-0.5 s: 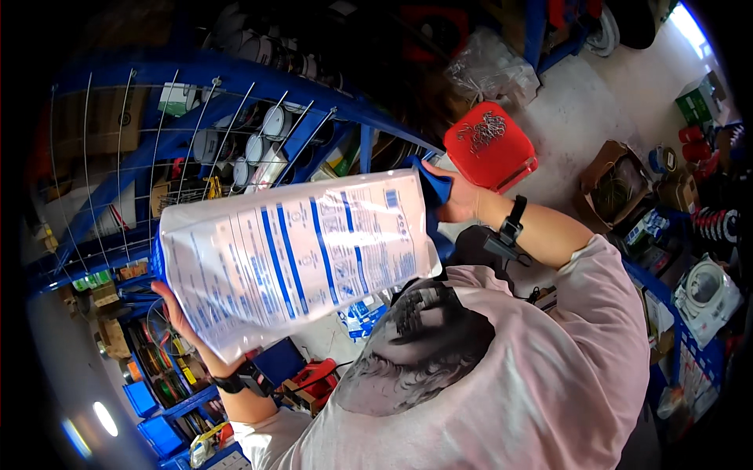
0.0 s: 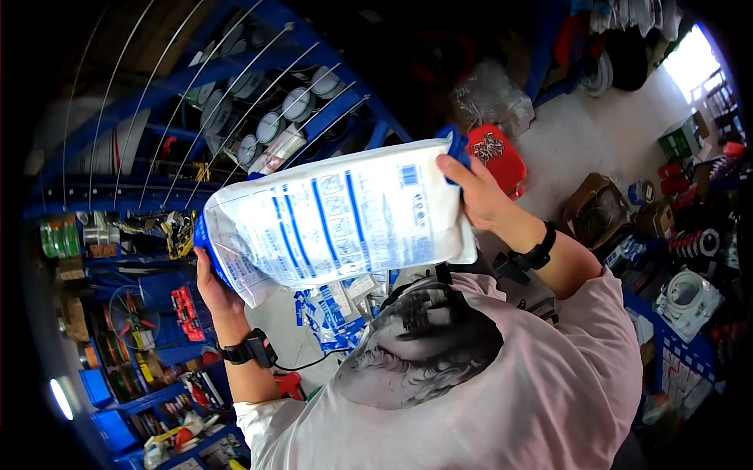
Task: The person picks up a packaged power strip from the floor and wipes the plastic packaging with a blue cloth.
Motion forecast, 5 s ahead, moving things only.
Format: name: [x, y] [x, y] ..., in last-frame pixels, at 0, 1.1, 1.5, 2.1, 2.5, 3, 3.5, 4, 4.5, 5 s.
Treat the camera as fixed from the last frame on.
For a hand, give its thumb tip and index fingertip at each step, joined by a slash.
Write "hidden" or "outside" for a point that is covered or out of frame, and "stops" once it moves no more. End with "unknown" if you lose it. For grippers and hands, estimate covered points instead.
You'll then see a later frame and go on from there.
blue and white packaged power strip: [333, 221] [239, 274] [251, 269] [273, 241] [375, 127] [366, 145] [398, 154] [269, 198] [258, 220] [290, 211]
blue cloth: [456, 150] [384, 180] [341, 221] [410, 194] [484, 183] [483, 141] [424, 103] [390, 270] [483, 213] [484, 177]
left hand: [194, 248]/[217, 226] [240, 290]/[254, 267] [236, 284]/[254, 262] [256, 250]/[283, 234] [323, 199]/[299, 171] [336, 168]/[364, 153] [378, 192]/[391, 175] [256, 238]/[280, 211] [249, 278]/[263, 247] [282, 259]/[284, 245]
right hand: [441, 159]/[421, 159] [290, 284]/[295, 253] [313, 313]/[293, 303] [386, 263]/[363, 216] [452, 211]/[440, 188] [467, 184]/[464, 142] [378, 152]/[358, 126] [372, 302]/[355, 285] [474, 230]/[472, 226] [480, 199]/[483, 197]

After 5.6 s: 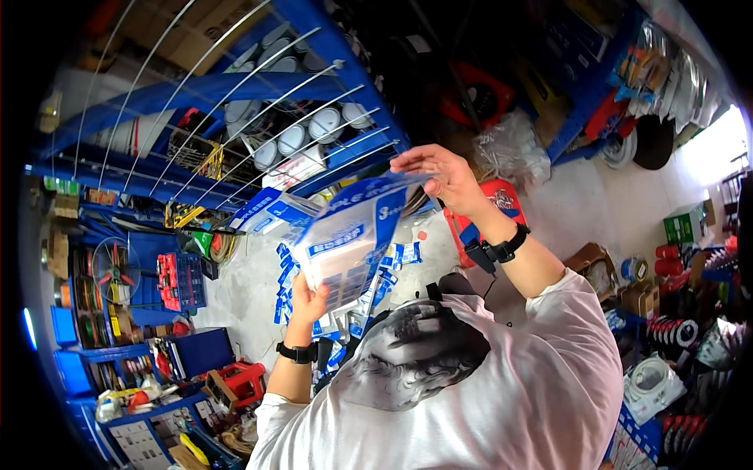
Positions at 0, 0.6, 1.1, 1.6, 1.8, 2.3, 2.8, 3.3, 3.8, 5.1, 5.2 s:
blue and white packaged power strip: [351, 241] [282, 294] [250, 299] [263, 281] [270, 272] [259, 249] [261, 239] [264, 238] [280, 229] [297, 229] [297, 229]
left hand: [327, 287]/[323, 265] [301, 304]/[295, 285] [245, 270]/[254, 263] [258, 257]/[266, 250] [260, 253]/[267, 247] [242, 226]/[252, 223] [248, 213]/[259, 214] [255, 224]/[257, 230] [293, 236]/[275, 221] [336, 277]/[343, 284] [339, 279]/[346, 286]
right hand: [424, 192]/[406, 157] [278, 275]/[287, 266] [261, 272]/[273, 268] [278, 254]/[287, 254] [280, 240]/[291, 238] [259, 206]/[271, 200] [258, 198]/[273, 190] [274, 197]/[289, 182] [292, 213]/[310, 193] [479, 266]/[481, 256] [476, 267]/[478, 256]

